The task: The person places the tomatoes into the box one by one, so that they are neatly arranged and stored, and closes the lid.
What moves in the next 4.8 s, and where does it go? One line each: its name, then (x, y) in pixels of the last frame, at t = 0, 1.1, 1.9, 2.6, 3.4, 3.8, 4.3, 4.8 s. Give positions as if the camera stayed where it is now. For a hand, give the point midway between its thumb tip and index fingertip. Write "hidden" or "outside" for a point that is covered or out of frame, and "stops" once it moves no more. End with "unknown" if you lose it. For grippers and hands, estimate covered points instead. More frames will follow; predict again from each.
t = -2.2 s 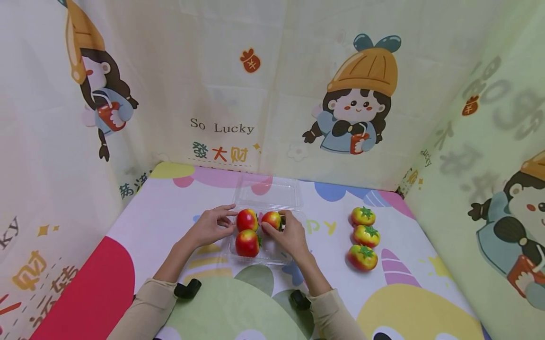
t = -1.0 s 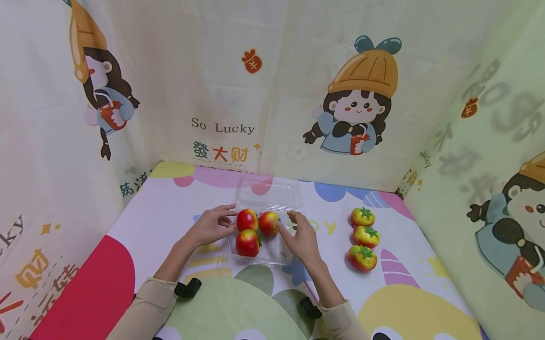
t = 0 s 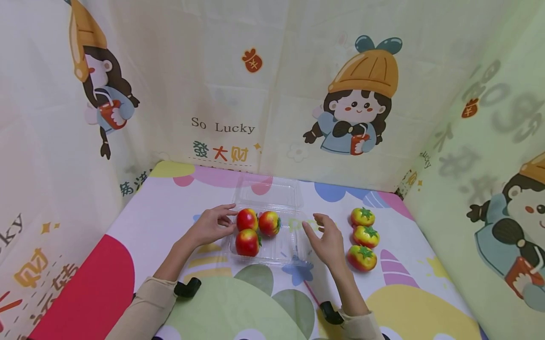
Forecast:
red and yellow tomato: (362, 258) hidden (359, 256) (366, 254) (359, 245) (347, 238) (336, 234) (325, 232)
right hand: (309, 222) (342, 233) (358, 244) (364, 255) (359, 246) (347, 238) (334, 233) (322, 231)

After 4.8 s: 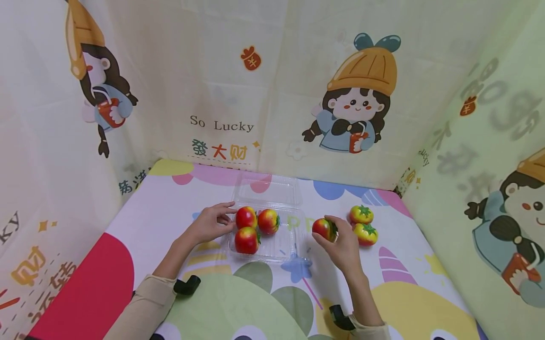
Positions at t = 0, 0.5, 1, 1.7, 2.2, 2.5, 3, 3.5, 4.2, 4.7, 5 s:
red and yellow tomato: (324, 230) (317, 229) (311, 228) (291, 233) (279, 239) (276, 240) (270, 242) stops
right hand: (321, 229) (314, 228) (307, 227) (287, 232) (275, 239) (270, 240) (267, 241) (267, 241) (278, 239) (293, 235) (301, 235)

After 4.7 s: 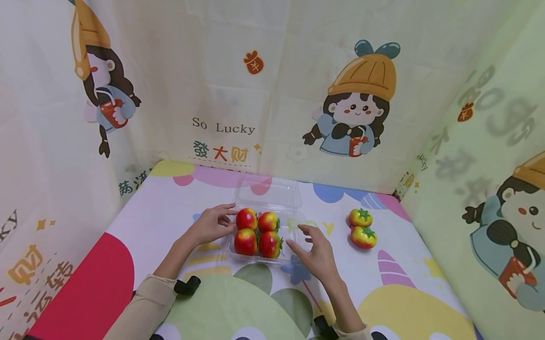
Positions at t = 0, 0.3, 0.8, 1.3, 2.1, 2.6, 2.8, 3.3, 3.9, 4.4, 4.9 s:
right hand: (293, 237) (301, 237) (313, 235) (323, 233) (340, 230) (349, 231) (352, 230) (357, 228) (360, 229) (365, 234) (367, 237)

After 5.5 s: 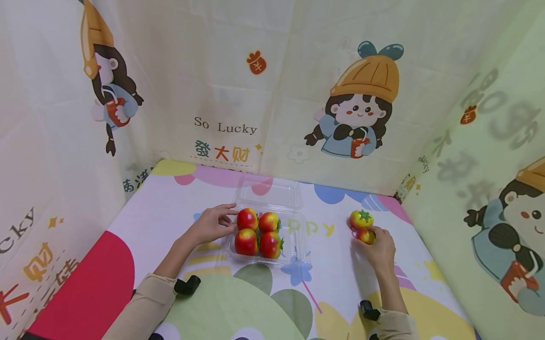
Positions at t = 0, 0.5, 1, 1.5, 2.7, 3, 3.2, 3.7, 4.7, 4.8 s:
red and yellow tomato: (365, 236) (358, 235) (350, 232) (344, 231) (331, 225) (326, 224) (323, 223) (317, 220) (299, 220) (298, 219)
right hand: (364, 237) (358, 234) (351, 231) (344, 229) (330, 224) (325, 222) (322, 222) (315, 218) (297, 217) (296, 218)

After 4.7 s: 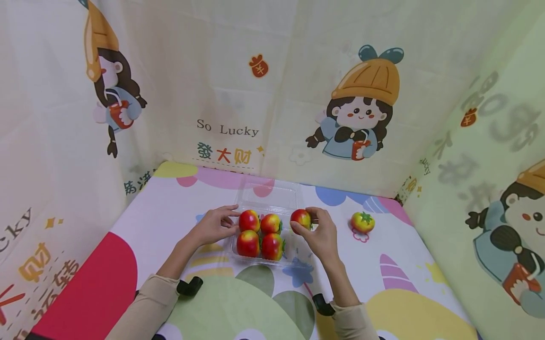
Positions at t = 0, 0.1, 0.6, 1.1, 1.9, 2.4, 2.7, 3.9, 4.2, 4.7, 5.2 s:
red and yellow tomato: (301, 221) (299, 221) (294, 224) stops
right hand: (299, 219) (297, 219) (291, 222) (290, 224) (294, 225) (302, 227) (308, 229) (332, 230) (338, 231) (345, 229) (352, 225)

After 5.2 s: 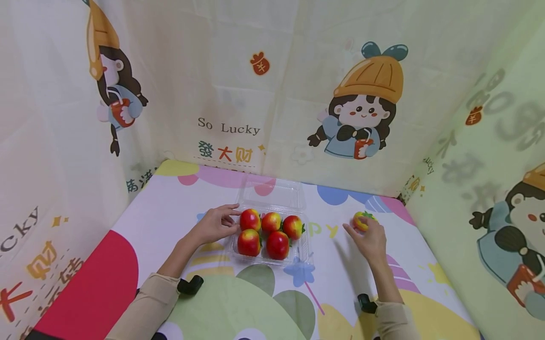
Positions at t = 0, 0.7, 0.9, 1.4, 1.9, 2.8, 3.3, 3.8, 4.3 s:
right hand: (354, 224) (359, 222) (360, 221) (361, 219) (361, 218) (373, 224) (373, 225) (368, 224) (364, 223)

